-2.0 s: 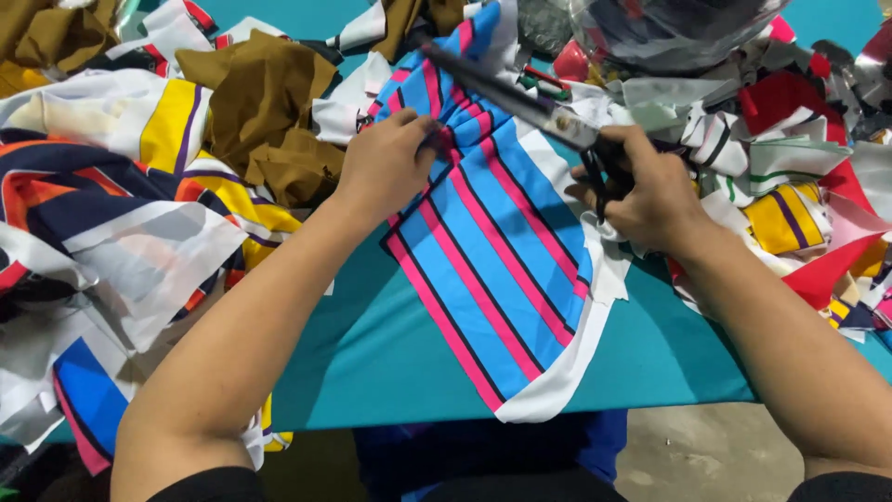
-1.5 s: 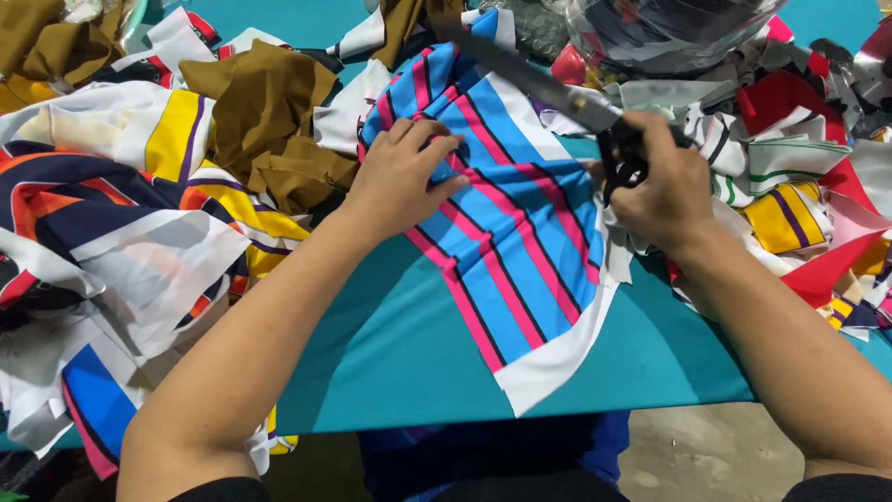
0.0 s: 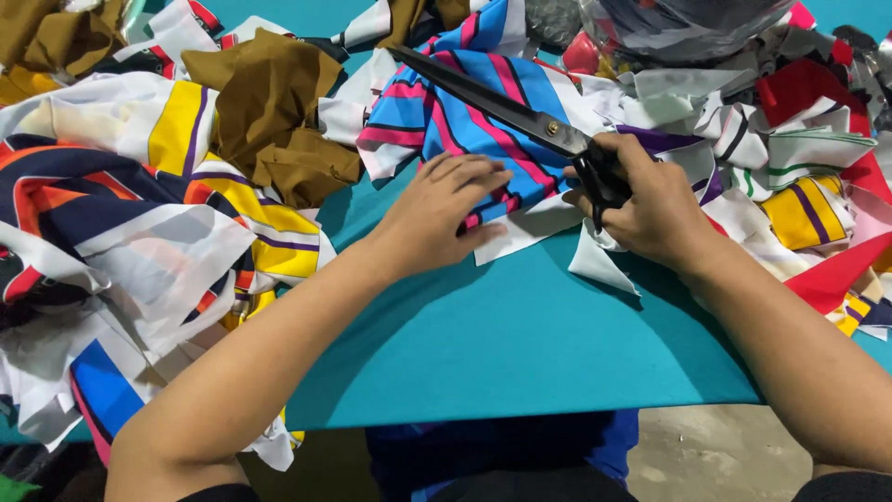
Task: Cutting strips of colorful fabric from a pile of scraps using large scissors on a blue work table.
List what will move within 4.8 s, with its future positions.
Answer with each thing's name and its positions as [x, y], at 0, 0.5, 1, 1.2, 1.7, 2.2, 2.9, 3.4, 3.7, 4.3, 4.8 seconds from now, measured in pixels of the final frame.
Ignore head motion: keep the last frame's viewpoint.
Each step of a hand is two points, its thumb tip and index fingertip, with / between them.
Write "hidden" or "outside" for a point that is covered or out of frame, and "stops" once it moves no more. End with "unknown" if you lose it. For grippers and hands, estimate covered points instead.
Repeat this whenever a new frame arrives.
large black scissors with white cloth-wrapped handle: [553, 130] [547, 141] [517, 181] [525, 175] [618, 127] [571, 108] [563, 120] [582, 99] [571, 109] [581, 107] [587, 103]
blue fabric with pink and black stripes: [477, 132] [483, 133] [483, 133] [483, 133] [482, 136] [473, 136] [472, 131] [469, 123] [466, 128] [464, 124] [463, 107]
left hand: [504, 230]/[510, 175] [350, 103]/[348, 39] [327, 86]/[456, 104] [352, 94]/[460, 115] [455, 167]/[453, 160] [500, 232]/[495, 190] [455, 183]/[437, 190] [507, 193]/[488, 103] [490, 196]/[464, 92] [493, 174]/[517, 153] [501, 164]/[504, 120]
right hand: [571, 198]/[582, 141] [577, 197]/[594, 146] [607, 209]/[571, 160] [615, 209]/[581, 156] [664, 220]/[689, 159] [575, 200]/[594, 146] [589, 208]/[593, 141] [582, 203]/[606, 134] [578, 205]/[598, 137] [579, 205]/[596, 137] [577, 216]/[596, 142]

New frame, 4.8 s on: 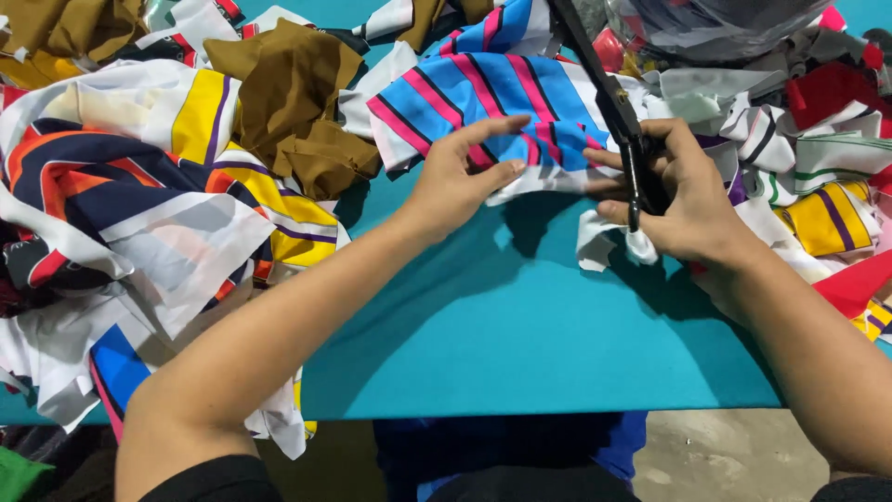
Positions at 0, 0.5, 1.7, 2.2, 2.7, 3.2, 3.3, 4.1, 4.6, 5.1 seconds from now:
large black scissors with white cloth-wrapped handle: [615, 103] [591, 152] [581, 192] [559, 203] [548, 202] [532, 199] [531, 198] [531, 205] stops
blue fabric with pink and black stripes: [495, 105] [493, 98] [473, 73] [476, 73] [474, 86] [469, 84] [465, 86] [469, 88] [478, 79] [472, 83]
left hand: [524, 163]/[529, 118] [492, 137]/[507, 89] [450, 85]/[436, 38] [465, 104]/[437, 35] [497, 129]/[467, 52] [490, 131]/[460, 53] [490, 131]/[460, 53] [488, 135]/[458, 50] [466, 104]/[461, 54] [487, 125]/[460, 44]
right hand: [600, 218]/[622, 143] [660, 250]/[584, 195] [657, 235]/[592, 205] [663, 258]/[555, 217] [617, 269]/[541, 224] [591, 262]/[527, 232] [589, 259]/[524, 225] [553, 274]/[520, 230] [554, 280]/[521, 236] [567, 278]/[528, 232]

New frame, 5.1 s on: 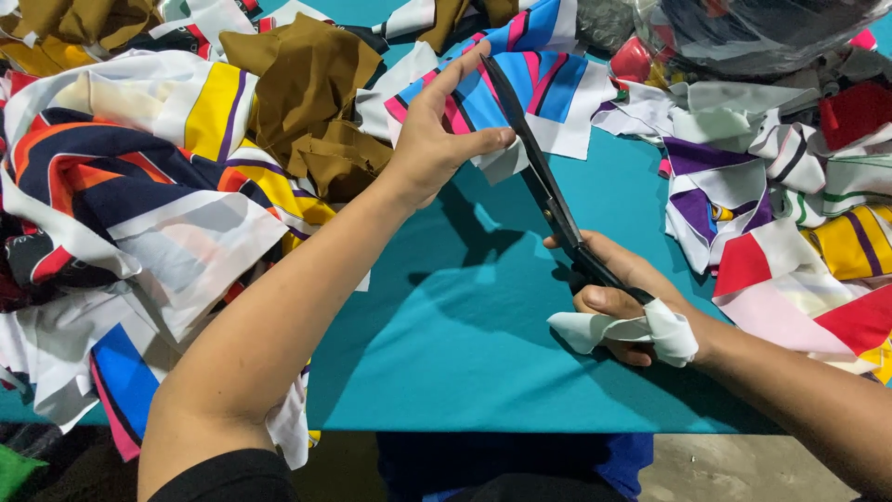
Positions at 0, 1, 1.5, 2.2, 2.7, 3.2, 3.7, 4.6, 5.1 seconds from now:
large black scissors with white cloth-wrapped handle: [559, 218] [560, 217] [558, 216] [559, 216] [561, 215] [561, 210] [565, 212] [559, 199] [559, 205]
left hand: [511, 132]/[486, 48] [518, 144]/[489, 52] [518, 148]/[486, 54] [525, 154]/[492, 55] [525, 159]/[493, 63] [526, 162]/[490, 55] [523, 164]/[494, 59] [522, 156]/[485, 68] [524, 157]/[479, 65]
right hand: [590, 295]/[547, 243] [583, 295]/[547, 244] [579, 297]/[546, 249] [570, 291]/[543, 246] [581, 285]/[548, 239] [584, 282]/[548, 246] [589, 282]/[551, 245] [604, 261]/[553, 230] [623, 264]/[554, 233]

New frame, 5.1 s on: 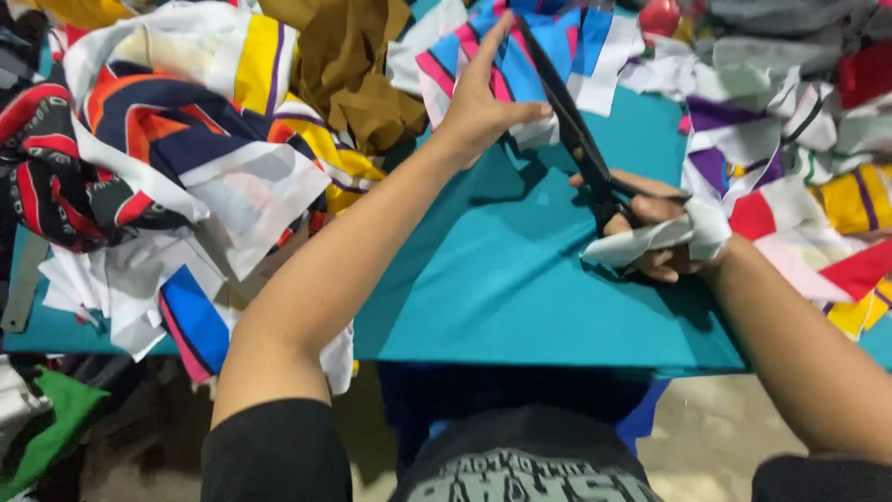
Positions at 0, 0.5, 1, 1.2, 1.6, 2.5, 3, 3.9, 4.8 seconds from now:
large black scissors with white cloth-wrapped handle: [587, 155] [613, 162] [673, 168] [758, 154] [745, 124] [608, 69] [650, 47] [710, 33] [596, 168]
blue fabric with pink and black stripes: [519, 56] [524, 52] [525, 46] [528, 45] [523, 53] [526, 94] [543, 72] [540, 73] [515, 30]
left hand: [551, 110]/[511, 17] [548, 108]/[521, 14] [538, 101]/[512, 11] [535, 103]/[514, 10] [539, 85]/[517, 18] [595, 173]/[601, 103] [552, 129]/[571, 96] [540, 110]/[564, 82] [479, 51]/outside
right hand: [644, 207]/[579, 182] [644, 234]/[621, 175] [714, 250]/[694, 173] [736, 253]/[784, 184] [706, 224]/[773, 151] [631, 160]/[635, 78] [637, 152]/[676, 69] [658, 122]/[727, 47] [668, 212]/[587, 194]

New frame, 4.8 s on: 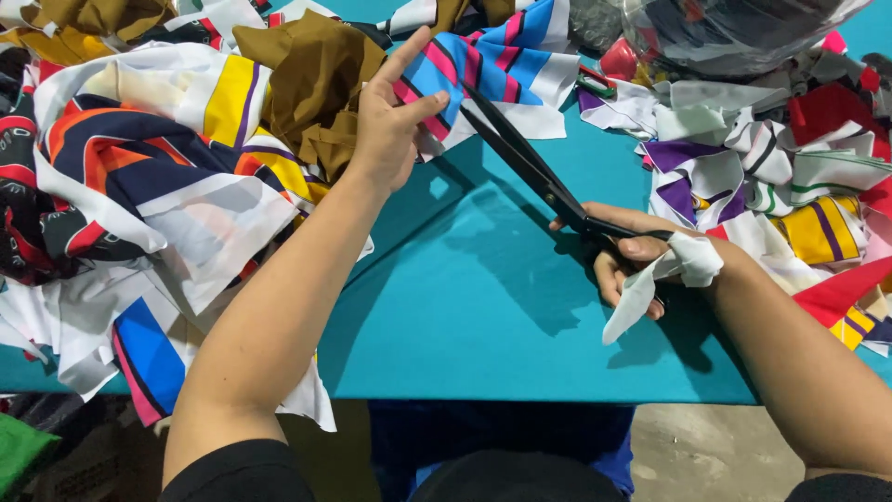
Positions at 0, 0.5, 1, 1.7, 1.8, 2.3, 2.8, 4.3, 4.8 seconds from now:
large black scissors with white cloth-wrapped handle: [562, 204] [550, 207] [545, 208] [544, 209] [542, 210] [543, 210] [543, 210] [544, 202] [542, 196]
blue fabric with pink and black stripes: [481, 72] [486, 76] [483, 92] stops
left hand: [446, 91]/[424, 33] [469, 110]/[448, 45] [499, 140]/[461, 53] [500, 144]/[459, 53] [500, 145]/[461, 55] [506, 155]/[463, 54] [507, 156]/[461, 56] [507, 159]/[461, 63] [501, 159]/[454, 63]
right hand: [631, 247]/[555, 229] [609, 263]/[541, 234] [590, 274]/[536, 236] [566, 275]/[532, 244] [563, 278]/[530, 246] [570, 281]/[533, 244] [559, 282]/[528, 244] [574, 255]/[537, 234] [572, 255]/[535, 228]

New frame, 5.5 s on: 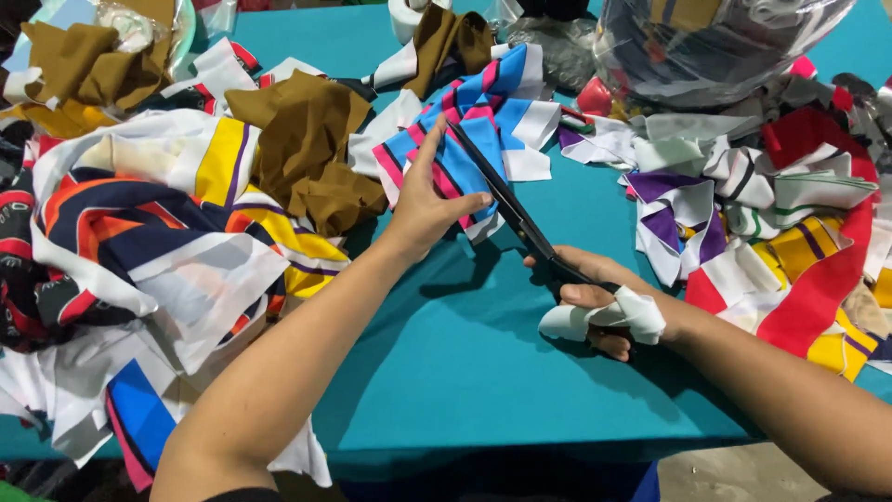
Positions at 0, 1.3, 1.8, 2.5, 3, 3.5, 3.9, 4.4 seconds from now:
large black scissors with white cloth-wrapped handle: [528, 233] [532, 239] [531, 247] stops
left hand: [488, 199]/[440, 113] [484, 186]/[447, 106] [487, 188]/[447, 108] [477, 175]/[447, 106] [482, 186]/[455, 110] [486, 191]/[446, 106] [487, 195]/[446, 107] [493, 205]/[449, 111]
right hand: [564, 290]/[525, 267] [568, 310]/[541, 289] [557, 314]/[524, 283] [552, 321]/[520, 284] [562, 321]/[523, 286] [559, 317]/[526, 289] stops

